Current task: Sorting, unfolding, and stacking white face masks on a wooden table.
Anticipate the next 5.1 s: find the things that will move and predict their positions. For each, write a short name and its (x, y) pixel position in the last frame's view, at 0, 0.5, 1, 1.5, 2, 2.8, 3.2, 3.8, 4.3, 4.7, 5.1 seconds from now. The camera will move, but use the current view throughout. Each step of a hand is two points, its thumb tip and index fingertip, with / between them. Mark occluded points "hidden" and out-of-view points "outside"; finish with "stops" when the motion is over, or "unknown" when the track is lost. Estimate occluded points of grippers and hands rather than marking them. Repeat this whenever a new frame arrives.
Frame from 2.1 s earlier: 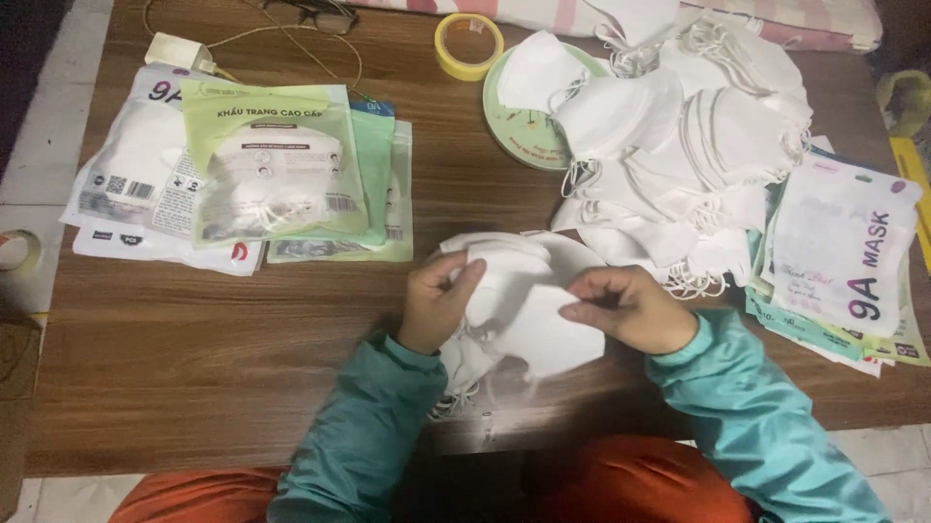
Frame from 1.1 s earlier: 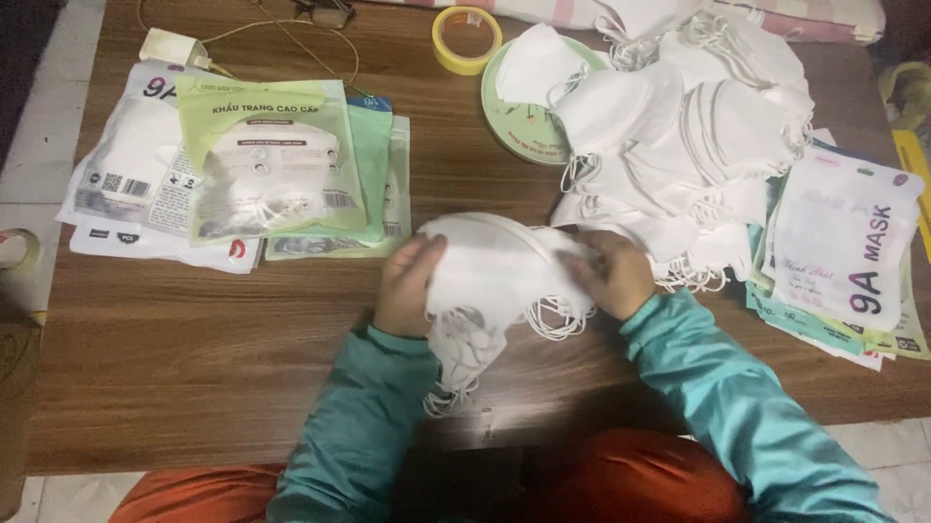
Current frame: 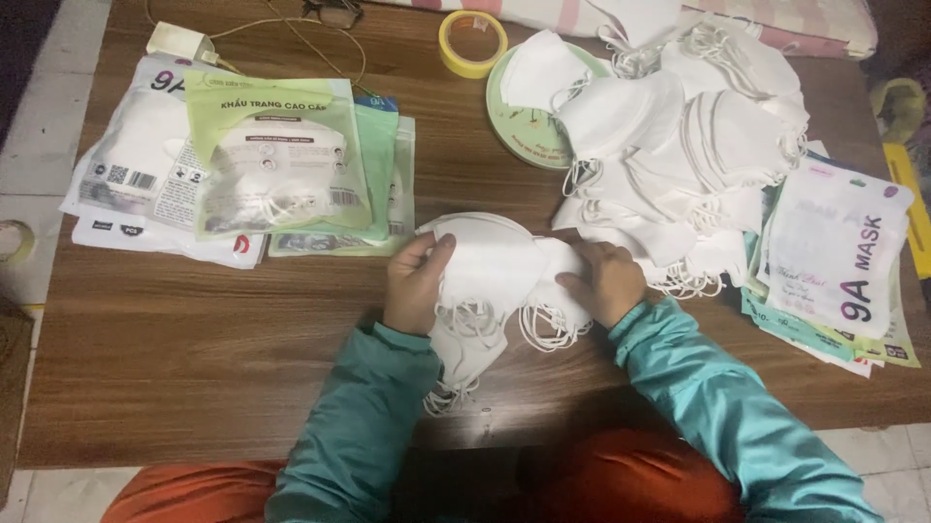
stack of white face masks: (486, 264) (491, 263) (502, 273) (508, 274) (485, 258) (492, 264) (487, 262) (497, 273) (506, 269) (494, 269) (507, 283)
white face mask: (557, 276) (584, 248) (535, 298) hidden hidden hidden hidden hidden hidden hidden hidden
white face mask: hidden hidden hidden hidden (561, 279) (595, 265) (611, 273) (533, 299) (527, 305) (545, 286) (527, 297)
left hand: (444, 237)/(451, 234) (463, 239)/(459, 241) (493, 262)/(500, 257) (473, 253)/(479, 247) (438, 233)/(445, 229) (451, 238)/(459, 227) (445, 237)/(452, 226) (487, 259)/(498, 249) (494, 266)/(507, 258) (480, 256)/(494, 253) (489, 265)/(506, 261)
right hand: (565, 278)/(578, 246) (598, 240)/(605, 233) (545, 279)/(551, 276) (564, 258)/(565, 252) (564, 285)/(581, 246) (593, 265)/(611, 234) (623, 265)/(643, 241) (548, 286)/(548, 268) (536, 288)/(534, 273) (555, 276)/(559, 277) (539, 294)/(549, 302)

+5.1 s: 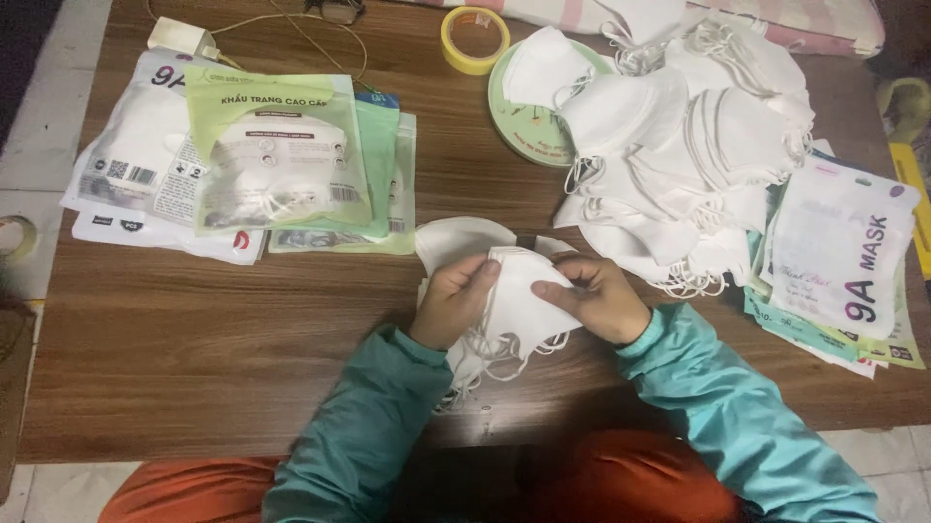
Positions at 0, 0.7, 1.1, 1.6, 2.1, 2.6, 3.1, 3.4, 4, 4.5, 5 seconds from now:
stack of white face masks: (506, 283) (488, 251) (486, 251) (496, 263) (493, 259) (483, 260) (484, 252) (489, 258) (504, 288) (433, 235) (456, 239)
small bundle of folded white masks: (464, 372) (464, 372) (464, 372) (464, 372) (464, 372) (464, 372) (464, 372) (464, 372) (464, 372) (446, 349) (578, 287)
white face mask: hidden (560, 280) (574, 267) (526, 297) hidden hidden hidden hidden hidden hidden hidden
white face mask: hidden hidden hidden hidden (564, 284) (558, 285) (572, 278) (603, 273) (534, 311) hidden hidden
left hand: (489, 266)/(506, 262) (443, 243)/(442, 217) (467, 256)/(458, 215) (485, 264)/(488, 241) (450, 235)/(456, 239) (450, 234)/(451, 230) (447, 236)/(460, 259) (448, 240)/(465, 261) (494, 276)/(504, 272) (369, 210)/(377, 206) (387, 212)/(396, 215)
right hand: (538, 295)/(548, 303) (571, 281)/(586, 245) (599, 253)/(610, 242) (543, 280)/(546, 275) (575, 264)/(583, 250) (572, 279)/(579, 265) (586, 274)/(594, 260) (626, 277)/(625, 267) (536, 294)/(539, 284) (453, 374)/(453, 366) (585, 318)/(596, 324)

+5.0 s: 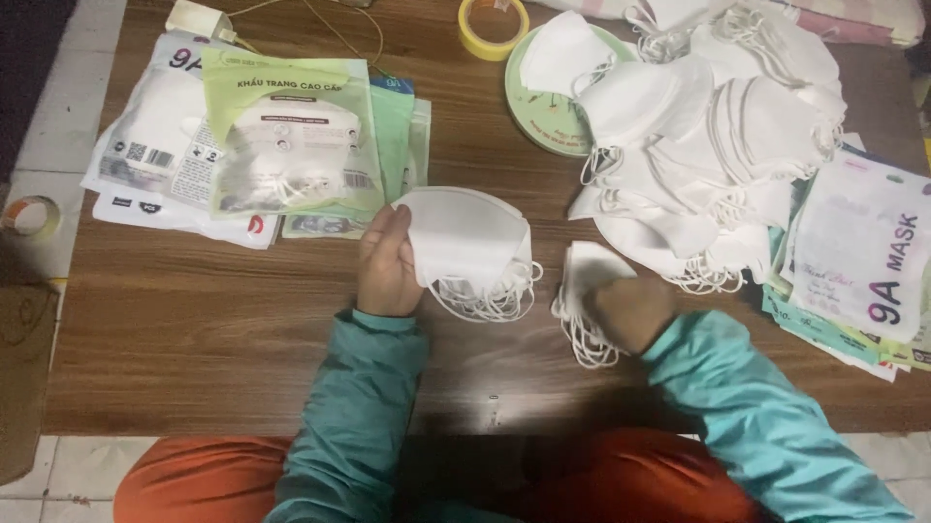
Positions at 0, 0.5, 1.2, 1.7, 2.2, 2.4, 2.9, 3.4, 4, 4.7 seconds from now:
stack of white face masks: (465, 240) (535, 244) (545, 240) (532, 210) stops
small bundle of folded white masks: (591, 288) (616, 289) (776, 205) stops
second stack of white face masks: hidden hidden hidden hidden (524, 284) (497, 276) (494, 283) (517, 300) (493, 278) (496, 279)
white face mask: hidden hidden (640, 270) (556, 297) hidden hidden hidden hidden hidden hidden
white face mask: hidden hidden hidden hidden hidden (589, 278) (621, 295) (545, 318) hidden hidden
white face mask: hidden hidden hidden hidden hidden hidden hidden hidden (586, 279) (614, 295)
left hand: (399, 208)/(408, 211) (485, 205)/(495, 208) (493, 226)/(502, 228) (520, 262)/(528, 266) (484, 253)/(487, 250) (446, 249)/(454, 244) (451, 263)/(462, 255) (503, 285)/(509, 275) (448, 259)/(449, 242) (459, 266)/(462, 254)
right hand: (600, 315)/(612, 321) (594, 279)/(600, 236) (659, 247)/(651, 245) (566, 275)/(568, 277) (595, 265)/(595, 247) (588, 273)/(591, 230) (617, 287)/(615, 267) (544, 300)/(545, 294) (586, 275)/(599, 251) (625, 268)/(616, 258)

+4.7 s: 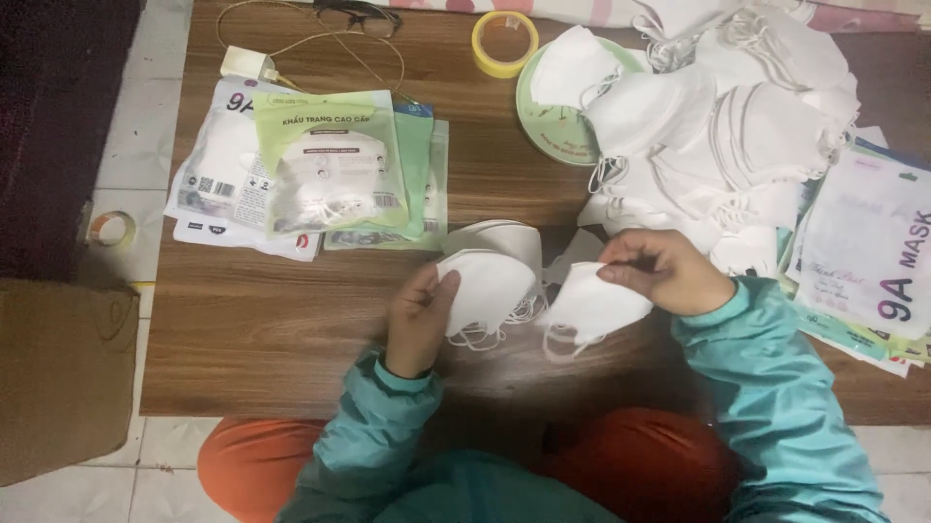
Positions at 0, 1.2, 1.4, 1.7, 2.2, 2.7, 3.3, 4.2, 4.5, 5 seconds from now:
second stack of white face masks: (486, 286) (500, 296) (482, 291) (474, 290) (484, 297) (497, 305) (464, 284) (498, 313) (508, 316) (445, 290)
white face mask: hidden (591, 278) (588, 277) (585, 280) (561, 323) (527, 329) hidden hidden hidden hidden
white face mask: hidden hidden hidden hidden (573, 251) (573, 251) (582, 281) (524, 328) (519, 325) hidden
left hand: (452, 276)/(457, 264) (459, 274)/(464, 263) (435, 269)/(440, 256) (425, 269)/(429, 254) (467, 286)/(471, 273) (486, 298)/(487, 286) (415, 272)/(418, 256) (475, 297)/(477, 279) (494, 308)/(489, 283) (398, 282)/(401, 261)
right hand: (604, 277)/(596, 267) (597, 267)/(605, 246) (591, 278)/(609, 247) (598, 268)/(604, 255) (568, 291)/(565, 278) (525, 298)/(527, 293) (589, 268)/(603, 247) (515, 306)/(521, 294) (509, 303)/(516, 292) (507, 274)/(530, 218)

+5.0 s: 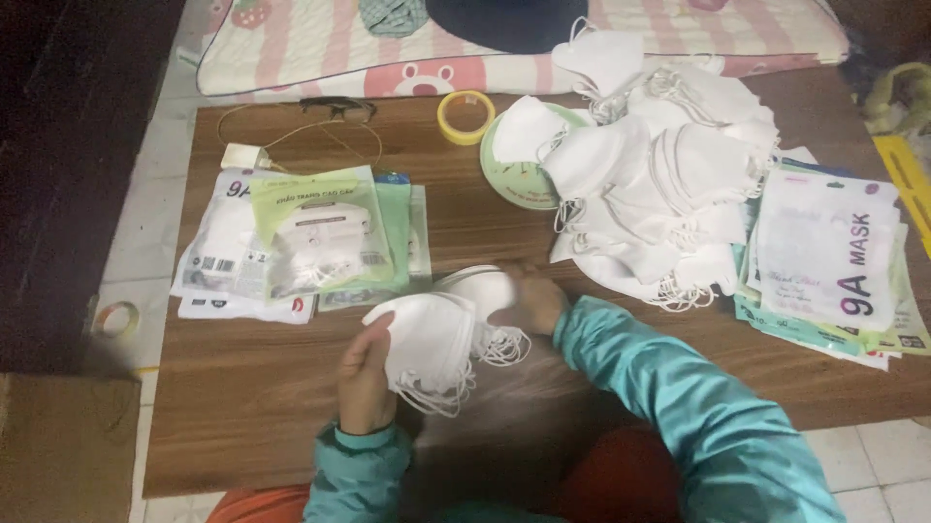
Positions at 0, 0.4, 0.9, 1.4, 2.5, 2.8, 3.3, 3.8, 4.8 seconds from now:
stack of white face masks: (484, 295) (521, 264) (552, 241) (545, 255) stops
second stack of white face masks: (429, 338) (460, 318) (471, 279) (477, 282) (490, 299) (492, 303) (497, 307) stops
white face mask: hidden hidden hidden (553, 255) (510, 310) (505, 310) (515, 308) hidden hidden
left hand: (385, 335)/(387, 316) (429, 317)/(428, 291) (451, 279)/(448, 264) (454, 282)/(454, 269) (458, 289)/(469, 281) (461, 289)/(472, 284) (458, 286)/(470, 284) (455, 285)/(463, 281) (463, 287)/(468, 287)
right hand: (487, 320)/(502, 268) (535, 284)/(544, 247) (567, 262)/(583, 220) (564, 266)/(561, 228) (532, 291)/(531, 280) (531, 290)/(529, 282) (543, 284)/(539, 278) (562, 264)/(563, 242) (580, 269)/(587, 252)

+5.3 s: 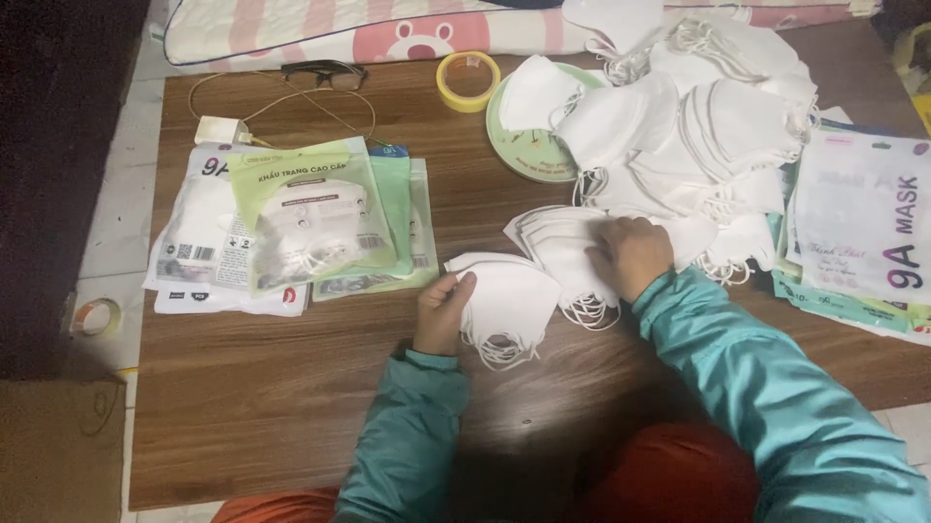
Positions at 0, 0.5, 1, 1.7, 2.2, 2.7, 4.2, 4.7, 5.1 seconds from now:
second stack of white face masks: (508, 298) (489, 298) (508, 301) (515, 300) (516, 301) (516, 300) (517, 304) (500, 301) (522, 306)
white face mask: (576, 259) (546, 291) (520, 304) hidden hidden hidden hidden hidden hidden
white face mask: hidden hidden hidden (575, 254) (575, 254) (590, 249) (530, 297) hidden hidden
white face mask: hidden hidden hidden hidden hidden hidden hidden (547, 283) (532, 298)
left hand: (470, 275)/(475, 273) (467, 273)/(475, 275) (479, 277)/(481, 277) (479, 276)/(483, 274) (479, 279)/(482, 278) (485, 278)/(481, 266) (479, 280)/(491, 281) (467, 274)/(484, 271) (487, 283)/(493, 274)
right hand: (593, 253)/(600, 234) (557, 263)/(558, 250) (536, 274)/(541, 267) (592, 259)/(595, 227) (590, 260)/(598, 226) (604, 233)/(609, 220) (547, 265)/(552, 257) (568, 251)/(569, 241) (548, 269)/(549, 263)

